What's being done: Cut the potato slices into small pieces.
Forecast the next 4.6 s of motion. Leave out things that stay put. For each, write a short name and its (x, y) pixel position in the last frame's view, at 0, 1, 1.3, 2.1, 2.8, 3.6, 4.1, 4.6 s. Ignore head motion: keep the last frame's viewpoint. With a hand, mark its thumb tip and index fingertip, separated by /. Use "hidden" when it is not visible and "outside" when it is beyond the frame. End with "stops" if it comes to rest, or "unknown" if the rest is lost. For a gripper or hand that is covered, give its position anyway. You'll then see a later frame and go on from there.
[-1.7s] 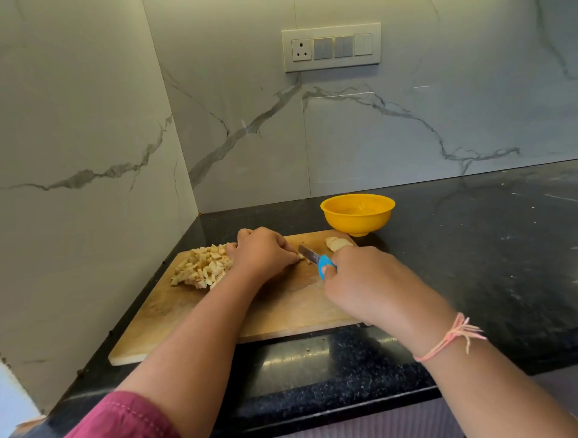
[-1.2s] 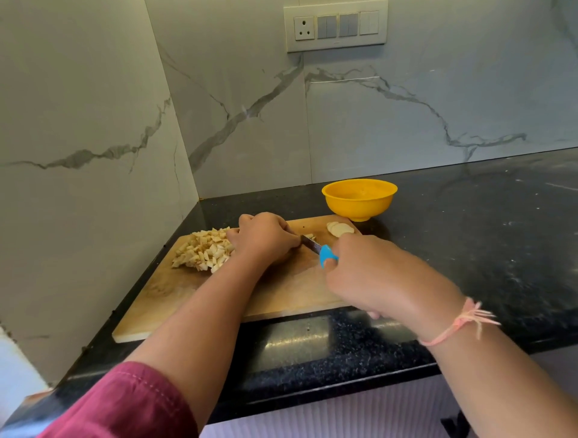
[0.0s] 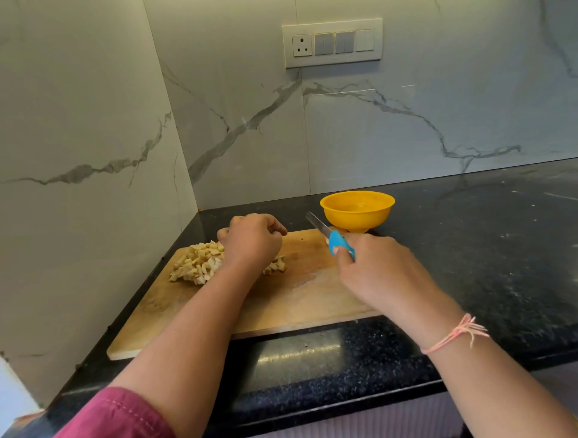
small knife with blue handle: (334, 238) (351, 237) (352, 238) (344, 241) (334, 258) (350, 256) (330, 262) (355, 261)
round potato slice: hidden hidden (335, 237) (313, 257) (315, 257) (314, 256) (311, 259) (314, 257)
left hand: (272, 227)/(287, 229) (341, 243)/(327, 228) (335, 234)/(330, 236) (310, 236)/(310, 247) (314, 253)/(313, 248) (313, 256)/(305, 248) (309, 255)/(306, 254) (307, 254)/(308, 254)
right hand: (336, 239)/(339, 241) (357, 238)/(348, 241) (356, 238)/(348, 239) (347, 241)/(344, 232) (336, 261)/(338, 268) (352, 253)/(351, 257) (331, 263)/(340, 271) (360, 260)/(362, 271)

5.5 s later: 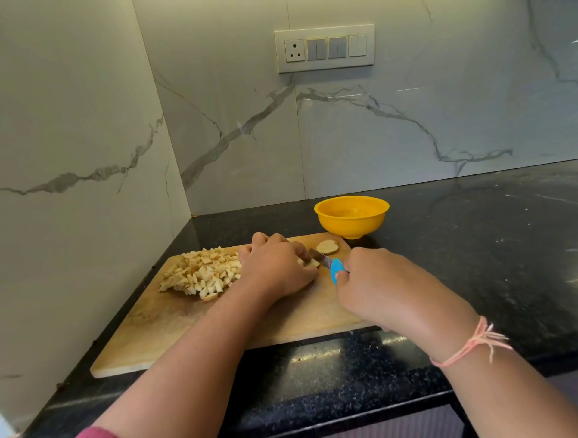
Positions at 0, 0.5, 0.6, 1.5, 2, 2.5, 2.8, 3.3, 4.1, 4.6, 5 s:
small knife with blue handle: (334, 266) (354, 285) (359, 287) (349, 259) (349, 268) (353, 273) (350, 276) (346, 279) (345, 280) (324, 269) (347, 283)
left hand: (316, 258)/(310, 254) (319, 257)/(311, 251) (318, 259)/(311, 254) (320, 257)/(319, 243) (316, 259)/(304, 227) (294, 264)/(301, 247) (291, 260)/(304, 246) (309, 258)/(306, 253) (299, 257)/(304, 254) (299, 260)/(302, 261) (299, 259)/(301, 259)
right hand: (333, 271)/(341, 273) (349, 296)/(359, 297) (358, 298)/(364, 297) (352, 258)/(351, 266) (352, 265)/(354, 275) (356, 270)/(356, 277) (353, 273)/(354, 282) (348, 276)/(352, 291) (346, 286)/(360, 299) (326, 272)/(331, 276) (354, 287)/(351, 283)

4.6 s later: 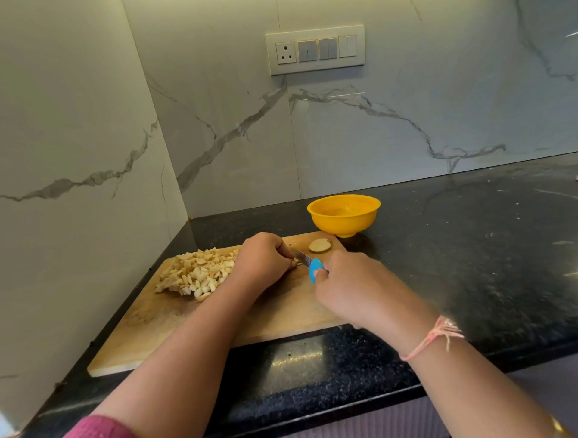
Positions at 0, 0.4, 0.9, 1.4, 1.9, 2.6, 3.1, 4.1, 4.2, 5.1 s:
small knife with blue handle: (314, 266) (336, 279) (315, 271) (316, 273) (328, 267) (320, 266) (312, 259) (340, 247) (341, 247) (327, 253)
round potato slice: (296, 260) (301, 259) (297, 260) (300, 258) (290, 260) (271, 267) hidden hidden hidden hidden
round potato slice: (320, 245) (320, 245) (320, 245) (320, 245) (320, 245) (320, 245) (320, 245) (314, 243) (307, 247) (300, 250)
left hand: (292, 258)/(295, 259) (292, 257)/(294, 257) (287, 260)/(281, 232) (283, 258)/(277, 230) (272, 258)/(276, 229) (253, 248)/(270, 233) (258, 242)/(269, 227) (316, 245)/(304, 227) (309, 246)/(296, 226) (307, 248)/(295, 235)
right hand: (316, 269)/(322, 273) (342, 283)/(340, 280) (316, 273)/(326, 285) (318, 279)/(320, 274) (330, 268)/(331, 270) (319, 270)/(330, 287) (312, 258)/(322, 272) (350, 241)/(344, 249) (349, 243)/(343, 253) (331, 246)/(331, 247)

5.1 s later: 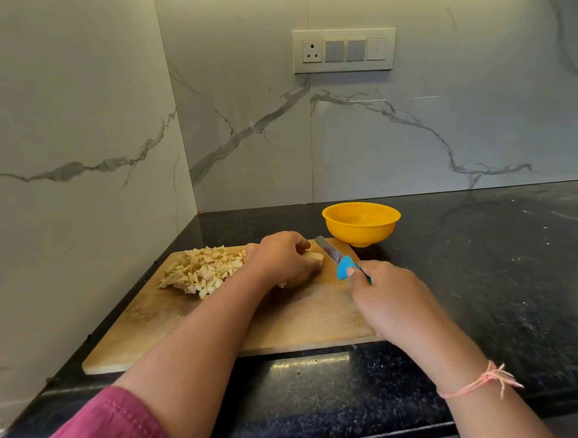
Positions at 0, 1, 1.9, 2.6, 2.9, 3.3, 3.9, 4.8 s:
small knife with blue handle: (343, 264) (346, 261) (334, 276) (317, 267) (324, 279) (340, 265) (321, 272) (342, 280)
round potato slice: (313, 257) hidden (304, 263) stops
left hand: (320, 256)/(308, 240) (316, 258)/(295, 250) (304, 263)/(297, 244) (296, 268)/(291, 247) (297, 267)/(290, 244) (291, 270)/(289, 247) (307, 260)/(291, 242) (285, 261)/(285, 240)
right hand: (349, 257)/(347, 258) (350, 256)/(349, 257) (332, 278)/(344, 284) (317, 266)/(320, 268) (324, 284)/(323, 285) (340, 268)/(346, 272) (324, 277)/(320, 272) (342, 278)/(345, 280)

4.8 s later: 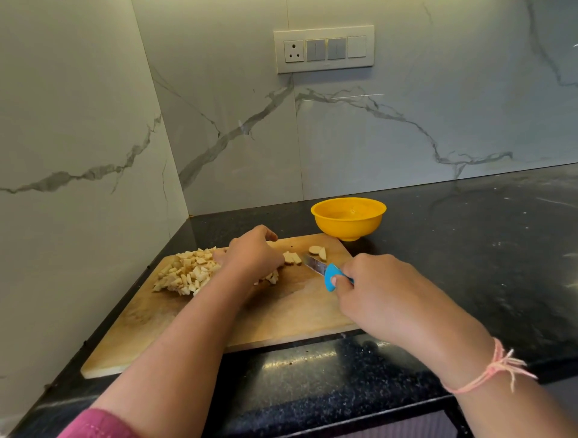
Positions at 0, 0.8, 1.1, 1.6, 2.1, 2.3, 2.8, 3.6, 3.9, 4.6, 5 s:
small knife with blue handle: (330, 273) (334, 266) (319, 260) (309, 267) (306, 265) (301, 260) (321, 274) (300, 270) (324, 280) (316, 261) (353, 250)
left hand: (276, 258)/(275, 238) (284, 260)/(285, 243) (286, 256)/(278, 241) (285, 253)/(279, 240) (281, 254)/(275, 243) (281, 254)/(275, 243) (285, 251)/(275, 246) (280, 260)/(271, 247) (269, 251)/(270, 239) (268, 232)/(274, 229) (315, 248)/(323, 232)
right hand: (329, 270)/(333, 272) (339, 259)/(342, 274) (321, 259)/(326, 266) (305, 273)/(305, 271) (305, 267)/(309, 265) (297, 265)/(301, 265) (320, 276)/(324, 277) (299, 276)/(300, 274) (323, 275)/(325, 281) (320, 255)/(323, 260) (358, 244)/(355, 248)

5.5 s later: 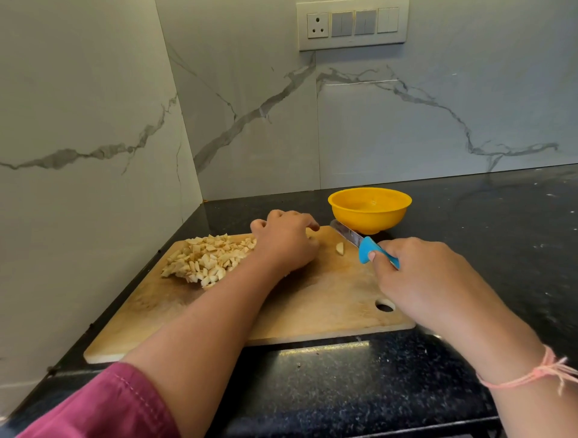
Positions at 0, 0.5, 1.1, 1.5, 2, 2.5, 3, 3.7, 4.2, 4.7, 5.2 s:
small knife with blue handle: (365, 246) (355, 259) (341, 268) (361, 279) (333, 269) (362, 265) (352, 258) (328, 258) (326, 258) (349, 252) (326, 256)
small round potato slice: (309, 235) (307, 241) (307, 241) (307, 241) (307, 241) (307, 241) (307, 241) (302, 246) (301, 249) (305, 247) hidden
small potato wedge: (340, 247) (321, 251) (316, 253) (313, 252) (314, 253) (314, 255) hidden hidden hidden hidden hidden
left hand: (317, 232)/(319, 221) (319, 241)/(306, 243) (311, 246)/(302, 244) (307, 245)/(301, 249) (309, 245)/(300, 247) (293, 240)/(293, 241) (301, 231)/(298, 213) (304, 245)/(292, 225) (300, 241)/(288, 223) (298, 245)/(290, 221) (304, 241)/(295, 222)
right hand: (372, 242)/(370, 247) (360, 253)/(355, 248) (342, 267)/(339, 260) (358, 274)/(362, 277) (334, 274)/(330, 270) (362, 258)/(359, 257) (353, 251)/(354, 256) (327, 257)/(336, 264) (322, 265)/(338, 270) (350, 248)/(353, 259) (321, 258)/(325, 264)

